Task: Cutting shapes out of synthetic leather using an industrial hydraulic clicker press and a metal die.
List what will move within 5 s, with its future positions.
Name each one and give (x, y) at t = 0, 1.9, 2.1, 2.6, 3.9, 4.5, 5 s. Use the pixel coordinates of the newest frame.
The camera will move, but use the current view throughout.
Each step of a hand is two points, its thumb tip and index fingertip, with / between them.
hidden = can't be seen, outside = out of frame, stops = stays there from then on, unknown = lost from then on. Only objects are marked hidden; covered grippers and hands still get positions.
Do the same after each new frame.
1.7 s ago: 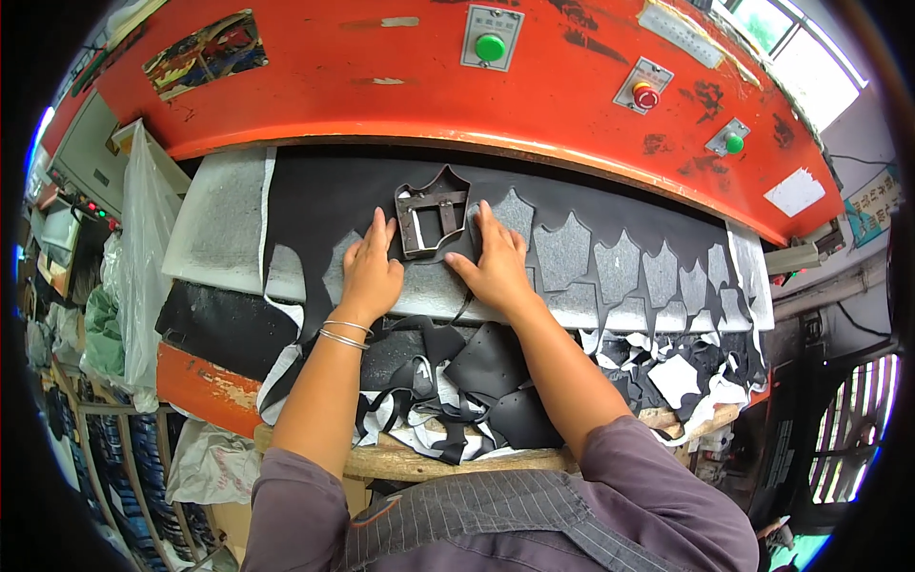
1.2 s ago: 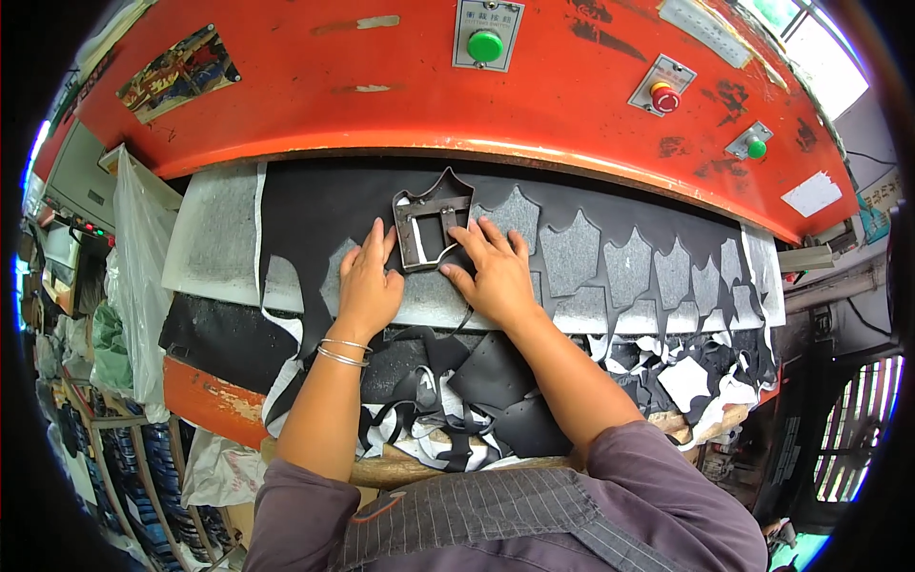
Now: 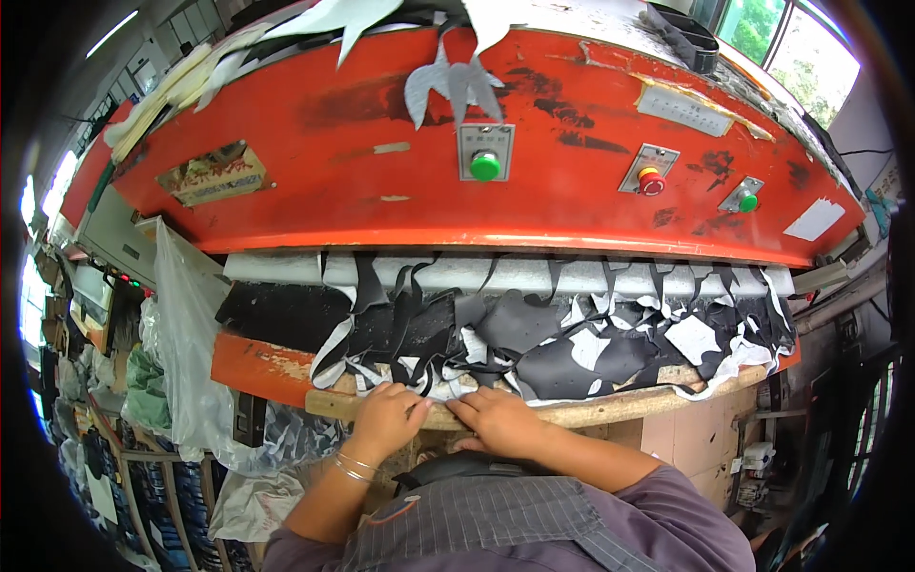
metal cutting die: hidden (390, 183) (385, 191) (393, 181) (371, 202) (384, 184) (390, 182)
left hand: (428, 404)/(419, 410) (371, 259)/(364, 231) (394, 239)/(371, 199) (380, 222)/(376, 187) (390, 277)/(389, 271) (379, 241)/(348, 205) (387, 228)/(369, 200)
right hand: (460, 438)/(456, 404) (394, 201)/(428, 187) (427, 224)/(443, 195) (423, 224)/(434, 194) (387, 216)/(383, 213) (424, 185)/(432, 194) (415, 229)/(438, 197)

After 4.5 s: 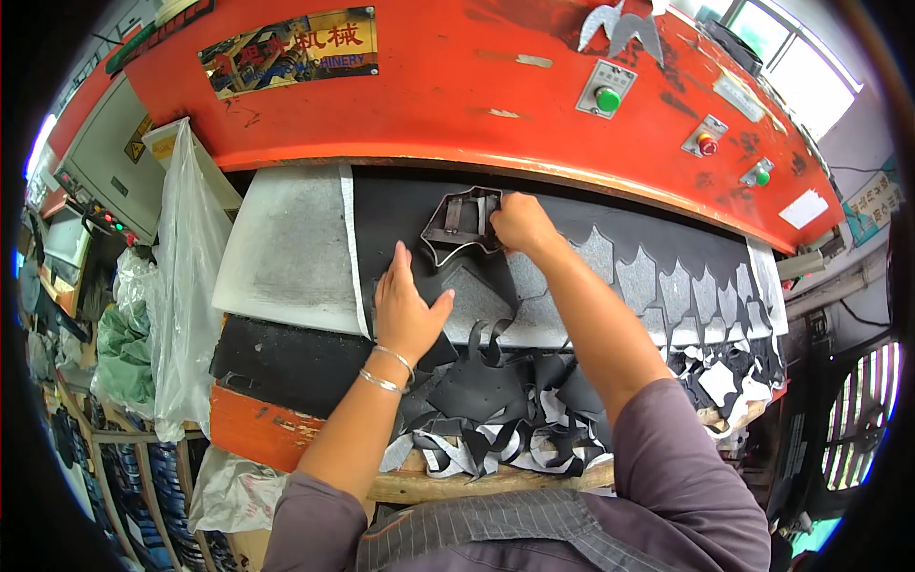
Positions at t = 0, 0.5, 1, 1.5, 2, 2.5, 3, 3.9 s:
metal cutting die: (463, 225) (473, 223) (484, 214) (466, 263) (469, 255) (470, 249) (472, 244) (404, 260)
left hand: (441, 292)/(397, 242) (445, 271)/(419, 230) (447, 269)/(421, 226) (574, 263)/(563, 238) (540, 394)/(519, 398) (459, 483)/(445, 487) (464, 332)/(445, 298) (416, 358)/(398, 314)
right hand: (494, 217)/(500, 227) (484, 275)/(514, 236) (487, 271)/(512, 236) (759, 218)/(758, 213) (798, 295)/(788, 278) (500, 356)/(503, 323) (480, 281)/(476, 264) (444, 278)/(436, 279)

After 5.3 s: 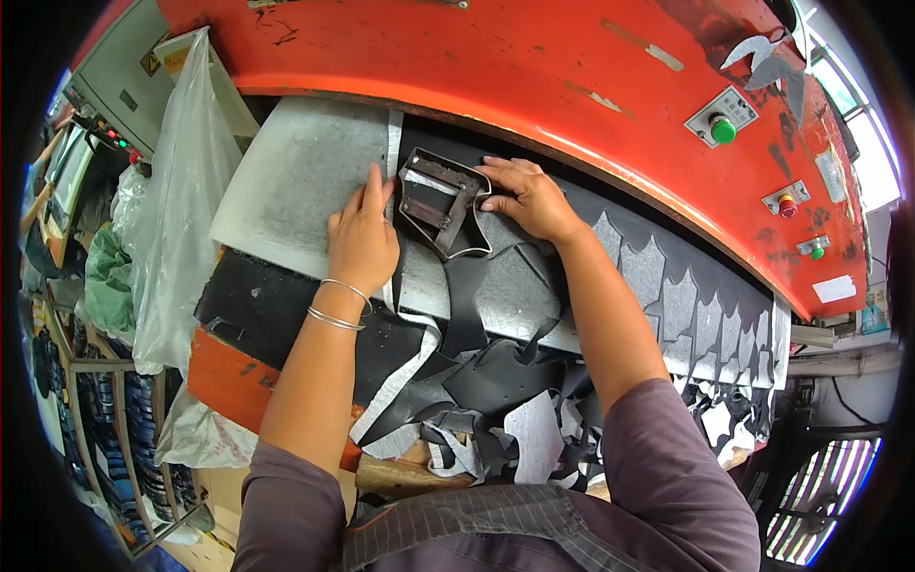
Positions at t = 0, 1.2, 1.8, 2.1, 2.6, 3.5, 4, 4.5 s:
metal cutting die: (442, 202) hidden hidden hidden (402, 234) (711, 367) (751, 398) (751, 398)
stack of white-backed cut leather pieces: (533, 436) (533, 436) (533, 436) (533, 436) (533, 436) (503, 423) (500, 434) (570, 475)
stack of white-backed cut leather pieces: (716, 423) (716, 423) (716, 423) (716, 423) (716, 423) (716, 423) (712, 409) (737, 409)
left hand: (382, 223)/(370, 165) (773, 351)/(756, 341) (461, 510)/(445, 506) (455, 496)/(439, 491) (409, 363)/(399, 324) (500, 419)/(487, 364) (476, 422)/(468, 377) (530, 482)/(496, 477)
right hand: (485, 206)/(480, 168) (845, 321)/(836, 321) (818, 428)/(829, 399) (494, 529)/(506, 484) (395, 289)/(413, 228) (682, 383)/(689, 368) (709, 418)/(725, 391) (740, 404)/(735, 410)

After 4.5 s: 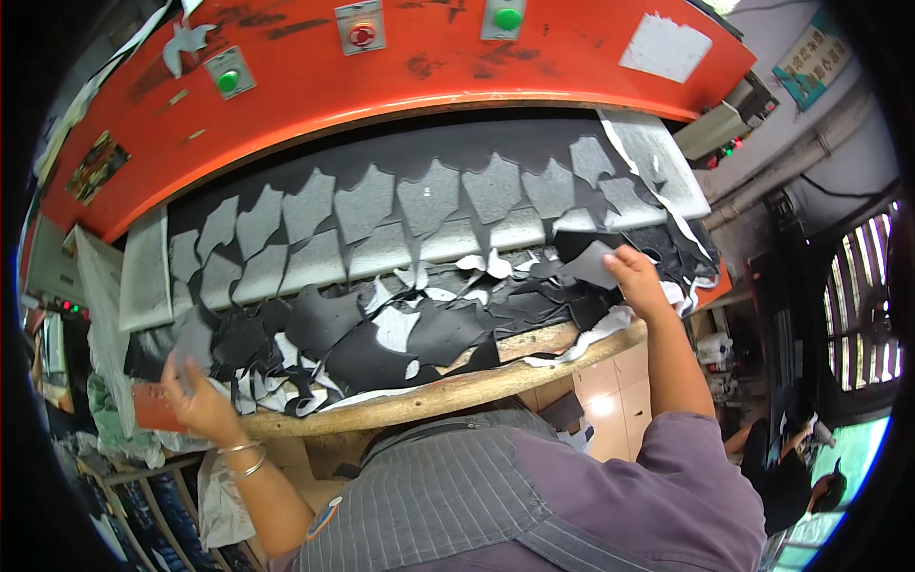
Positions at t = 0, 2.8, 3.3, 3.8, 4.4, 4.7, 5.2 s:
black synthetic leather sheet: (393, 154) (393, 154) (393, 154) (393, 154) (419, 159) (423, 154) (440, 158)
stack of white-backed cut leather pieces: (192, 346) (346, 512) outside hidden hidden hidden hidden
stack of white-backed cut leather pieces: (592, 266) (346, 515) outside hidden hidden hidden hidden
left hand: (186, 358)/(175, 357) (337, 484)/(310, 462) outside (296, 513)/(294, 508) (272, 194)/(256, 197) (261, 193)/(254, 200) (266, 236)/(258, 248)
right hand: (605, 259)/(607, 271) (325, 441)/(295, 421) (434, 486)/(382, 484) (604, 311)/(583, 318) (556, 177)/(582, 175) (567, 164)/(587, 167) (597, 196)/(609, 200)

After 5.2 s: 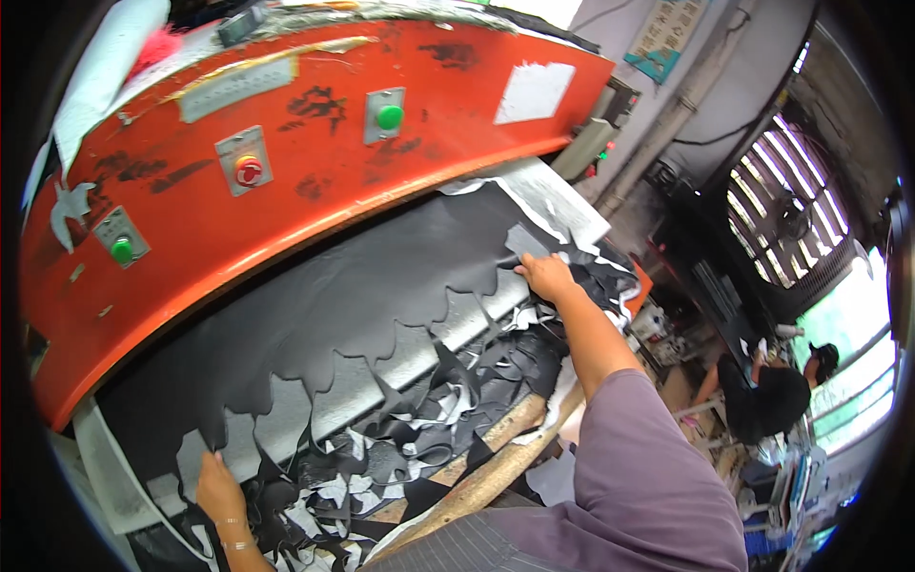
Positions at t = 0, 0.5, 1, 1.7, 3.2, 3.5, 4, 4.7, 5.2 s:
metal cutting die: hidden hidden (574, 329) (482, 257) hidden hidden hidden (501, 268) (508, 211)
black synthetic leather sheet: (343, 300) (406, 275) stops
left hand: (217, 456)/(215, 468) (305, 399)/(279, 369) (554, 405)/(536, 380) (502, 317)/(464, 289) (141, 495)/(129, 522) (375, 481)/(346, 472) (529, 455)/(518, 460) (482, 271)/(486, 271) (580, 335)/(544, 296)
right hand: (514, 271)/(527, 268) (568, 327)/(558, 323) (603, 353)/(571, 330) (506, 300)/(480, 271) (499, 272)/(510, 244) (551, 401)/(553, 372) (565, 416)/(559, 409) (519, 298)/(499, 263) (505, 244)/(496, 216)

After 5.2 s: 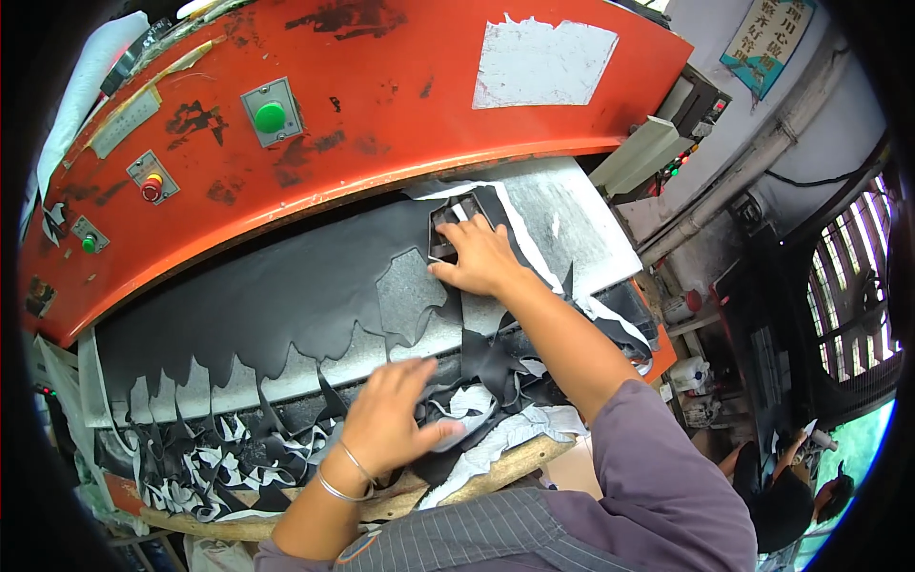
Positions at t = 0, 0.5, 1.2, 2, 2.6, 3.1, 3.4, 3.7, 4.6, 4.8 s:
metal cutting die: (457, 229) (449, 227) (457, 229) hidden hidden (451, 227) (497, 297) (516, 313) (325, 297) (325, 297)
black synthetic leather sheet: (293, 293) (293, 293) (293, 293) (293, 293) (293, 293) (293, 293) (293, 293) (293, 293) (252, 313) (244, 321)
white-backed cut leather piece: hidden hidden hidden hidden hidden hidden hidden (495, 322) (506, 391) (519, 449)
left hand: (457, 428)/(431, 362) (430, 294)/(399, 246) (430, 302)/(399, 251) (145, 425)/(134, 403) (373, 508)/(364, 505) (402, 330)/(398, 312) (513, 354)/(481, 281) (486, 330)/(485, 319) (509, 422)/(522, 415) (512, 477)/(528, 466)
right hand: (436, 272)/(444, 231) (476, 254)/(482, 215) (477, 259)/(482, 221) (306, 424)/(326, 390) (421, 493)/(416, 482) (419, 275)/(443, 228) (486, 314)/(494, 272) (505, 335)/(511, 284) (444, 278)/(463, 263) (460, 259)/(473, 250)

